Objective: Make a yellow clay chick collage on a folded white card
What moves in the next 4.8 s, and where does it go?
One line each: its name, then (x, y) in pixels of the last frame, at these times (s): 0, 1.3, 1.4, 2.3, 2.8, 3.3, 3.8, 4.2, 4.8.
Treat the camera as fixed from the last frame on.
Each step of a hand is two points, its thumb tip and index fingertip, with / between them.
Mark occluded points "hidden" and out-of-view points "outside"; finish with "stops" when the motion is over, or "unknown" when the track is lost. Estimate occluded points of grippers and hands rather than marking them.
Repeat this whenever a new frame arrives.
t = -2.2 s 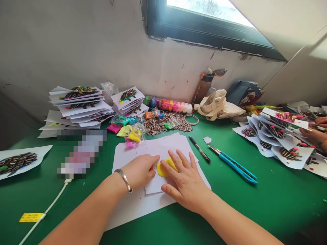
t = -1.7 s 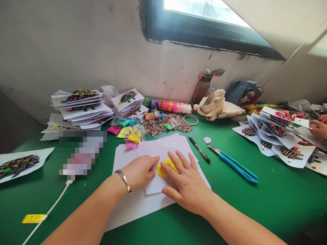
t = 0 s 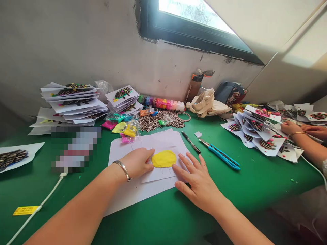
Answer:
right hand: (178, 182)/(172, 167) (174, 179)/(169, 164) (174, 180)/(169, 165) (175, 182)/(168, 168) (176, 178)/(171, 170) (178, 174)/(172, 169) (178, 174)/(172, 170) (178, 175)/(171, 169) (180, 171)/(173, 166)

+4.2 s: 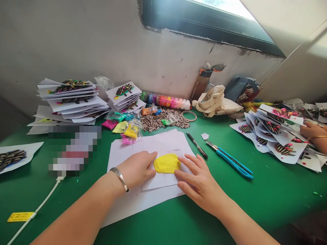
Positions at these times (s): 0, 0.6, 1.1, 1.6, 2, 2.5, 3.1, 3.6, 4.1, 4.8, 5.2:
right hand: (182, 182)/(174, 175) (184, 179)/(178, 172) (185, 178)/(179, 173) (181, 180)/(175, 164) (178, 177)/(174, 158) (177, 168)/(173, 155) (173, 167)/(169, 155) (158, 183)/(154, 163) (158, 181)/(152, 164) (158, 185)/(153, 170) (160, 187)/(154, 169)

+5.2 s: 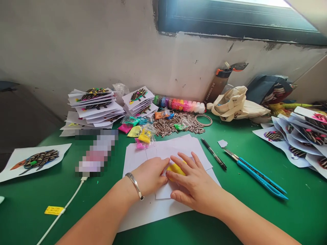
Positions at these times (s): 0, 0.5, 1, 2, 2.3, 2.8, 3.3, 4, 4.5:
left hand: (165, 176)/(166, 175) (164, 177)/(165, 175) (164, 169)/(170, 167) (165, 168)/(171, 168) (165, 169)/(171, 166) (164, 168)/(171, 166) (164, 169)/(171, 166) (164, 168)/(171, 164) (164, 168)/(171, 162)
right hand: (175, 196)/(168, 176) (176, 195)/(168, 172) (180, 194)/(171, 180) (185, 187)/(176, 173) (189, 195)/(178, 185) (190, 197)/(181, 190) (193, 195)/(185, 189) (186, 192)/(178, 172) (188, 186)/(182, 169)

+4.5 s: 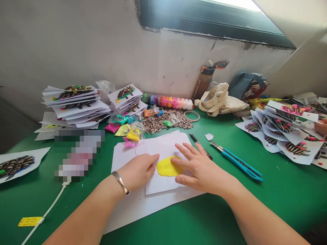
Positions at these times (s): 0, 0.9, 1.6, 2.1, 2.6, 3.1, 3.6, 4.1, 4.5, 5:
right hand: (176, 179)/(171, 164) (184, 186)/(176, 169) (188, 190)/(180, 175) (188, 192)/(181, 178) (181, 201)/(171, 176) unknown

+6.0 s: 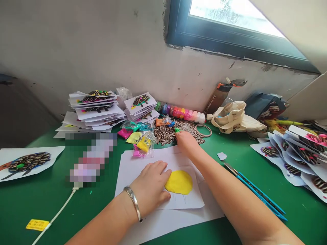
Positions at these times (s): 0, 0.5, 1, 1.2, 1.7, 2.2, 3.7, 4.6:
sunflower seed: hidden hidden hidden hidden hidden (189, 164) (184, 169) (179, 169)
right hand: (178, 139)/(176, 141) (193, 146)/(187, 145) (179, 142)/(180, 145) (179, 142)/(181, 143) (181, 138)/(180, 140) (195, 166)/(189, 167) (189, 169)/(185, 173) (185, 168)/(181, 172)

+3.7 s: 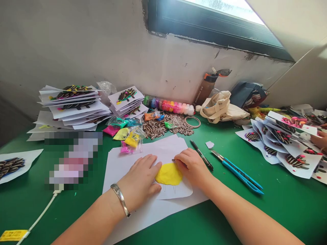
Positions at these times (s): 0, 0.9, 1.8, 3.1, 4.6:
sunflower seed: (173, 161) (169, 161) (164, 163) (175, 161) (183, 167)
right hand: (178, 160)/(175, 164) (174, 160)/(170, 164) (170, 161)/(165, 165) (181, 162)/(177, 165) (188, 169)/(184, 172)

